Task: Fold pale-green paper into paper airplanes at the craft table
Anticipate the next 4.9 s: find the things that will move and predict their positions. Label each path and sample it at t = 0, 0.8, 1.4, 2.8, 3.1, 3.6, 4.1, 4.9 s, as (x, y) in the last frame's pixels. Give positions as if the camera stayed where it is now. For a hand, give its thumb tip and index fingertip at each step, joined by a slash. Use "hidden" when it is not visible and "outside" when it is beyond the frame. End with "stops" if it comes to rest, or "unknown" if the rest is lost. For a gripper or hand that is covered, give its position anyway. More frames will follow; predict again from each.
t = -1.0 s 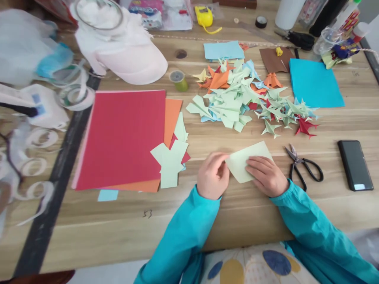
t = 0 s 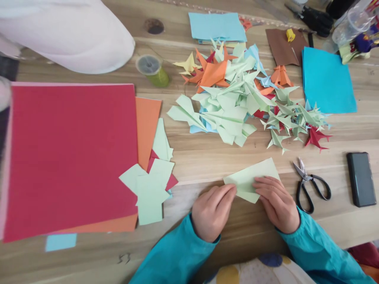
left hand: (231, 196)/(238, 189) (242, 203)/(248, 190) (242, 203)/(245, 188) (242, 202)/(243, 181) stops
right hand: (262, 197)/(253, 193) (264, 182)/(263, 182) (264, 179)/(264, 179) (263, 178)/(258, 169) (263, 177)/(258, 168) (259, 181)/(257, 169) stops

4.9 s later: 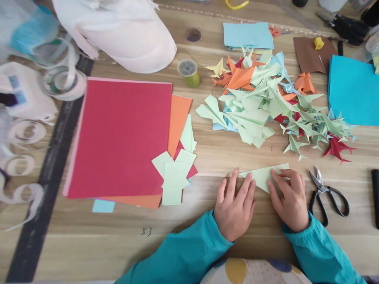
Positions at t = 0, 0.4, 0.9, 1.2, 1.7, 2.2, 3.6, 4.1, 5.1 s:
pale-green paper sheet: (265, 177) (265, 176) (266, 177) (264, 177) (265, 177) (265, 181) (273, 183) (275, 185) (271, 176)
left hand: (253, 201)/(256, 182) (253, 203)/(255, 185) (254, 204)/(256, 185) (257, 202)/(254, 180) (266, 214)/(264, 185) (265, 217)/(262, 189) (261, 206)/(258, 184) (263, 211)/(266, 190) (269, 187)/(257, 166)
right hand: (271, 184)/(269, 172) (271, 184)/(271, 172) (271, 184)/(271, 172) (270, 184)/(271, 172) (271, 183)/(270, 172) (263, 197)/(266, 178) (272, 208)/(268, 194) (276, 211)/(272, 197) (264, 202)/(258, 189)

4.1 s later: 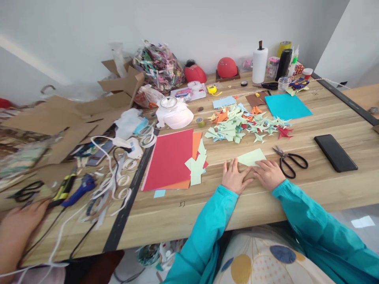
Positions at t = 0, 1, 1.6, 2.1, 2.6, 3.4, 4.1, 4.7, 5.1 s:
pale-green paper sheet: (251, 159) (249, 156) (251, 156) (249, 156) (248, 154) (247, 164) (247, 161) (249, 170) (248, 176)
left hand: (251, 179)/(249, 166) (249, 162)/(240, 154) (246, 154)/(238, 146) (249, 178)/(247, 169) (255, 181)/(250, 170) (256, 181)/(251, 171) (251, 178)/(248, 171) (249, 179)/(247, 168) (246, 191)/(246, 181)
right hand: (256, 173)/(253, 168) (250, 174)/(247, 171) (248, 176)/(245, 169) (252, 172)/(244, 166) (246, 167)/(245, 163) (242, 151)/(240, 147) (252, 164)/(246, 156) (246, 165)/(245, 157) (246, 163)/(247, 154)

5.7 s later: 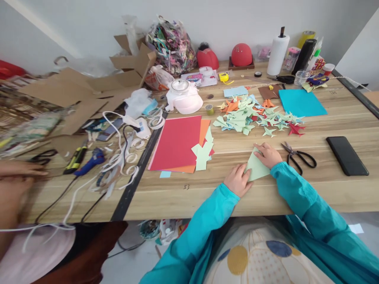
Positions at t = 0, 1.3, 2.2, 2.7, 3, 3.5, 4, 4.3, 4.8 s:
pale-green paper sheet: (257, 166) (252, 149) (251, 144) (252, 143) (254, 147) (257, 146) (257, 145) (257, 145) (254, 151)
left hand: (252, 183)/(250, 171) (243, 153)/(243, 154) (245, 151)/(244, 152) (248, 151)/(243, 143) (247, 150)/(246, 146) (248, 148)/(248, 151) (249, 152)/(247, 150) (245, 149)/(247, 147) (254, 161)/(250, 149)
right hand: (255, 152)/(254, 145) (258, 154)/(257, 157) (258, 152)/(257, 143) (252, 148)/(259, 133) (250, 153)/(252, 151) (251, 155)/(254, 153) (253, 154)/(257, 153) (252, 154)/(256, 153) (250, 161)/(254, 160)

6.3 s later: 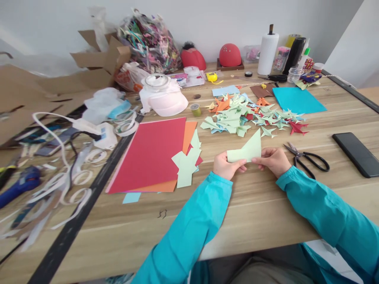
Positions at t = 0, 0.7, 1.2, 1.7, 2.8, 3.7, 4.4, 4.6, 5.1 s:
left hand: (251, 160)/(242, 156) (255, 166)/(245, 153) (252, 163)/(241, 151) (239, 151)/(233, 144) (246, 163)/(250, 165) (235, 159)/(239, 163) (241, 162)/(246, 162) (236, 159)/(241, 158) (239, 159)/(243, 155)
right hand: (252, 162)/(258, 161) (251, 169)/(252, 162) (252, 166)/(253, 160) (257, 158)/(257, 152) (252, 162)/(250, 165) (262, 153)/(258, 152) (255, 158)/(252, 160) (256, 156)/(254, 159) (258, 155)/(255, 157)

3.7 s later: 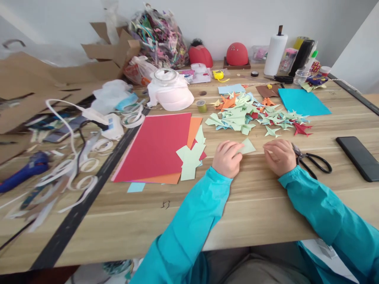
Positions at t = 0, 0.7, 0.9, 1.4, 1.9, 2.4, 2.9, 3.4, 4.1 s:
pale-green paper sheet: (247, 147) (254, 150) (252, 150) (255, 148) (256, 148) (253, 148) (252, 147) (250, 152) (246, 162)
left hand: (240, 155)/(243, 160) (245, 158)/(250, 159) (240, 155)/(245, 155) (243, 156)/(247, 152) (251, 159)/(259, 155) (248, 159)/(251, 159) (237, 152)/(240, 153) (246, 149)/(246, 143) (245, 148)/(244, 155)
right hand: (265, 152)/(262, 150) (259, 156)/(256, 158) (260, 154)/(258, 157) (262, 153)/(259, 155) (257, 159)/(254, 160) (260, 156)/(256, 155) (265, 151)/(261, 152) (261, 152)/(261, 152) (255, 158)/(255, 160)

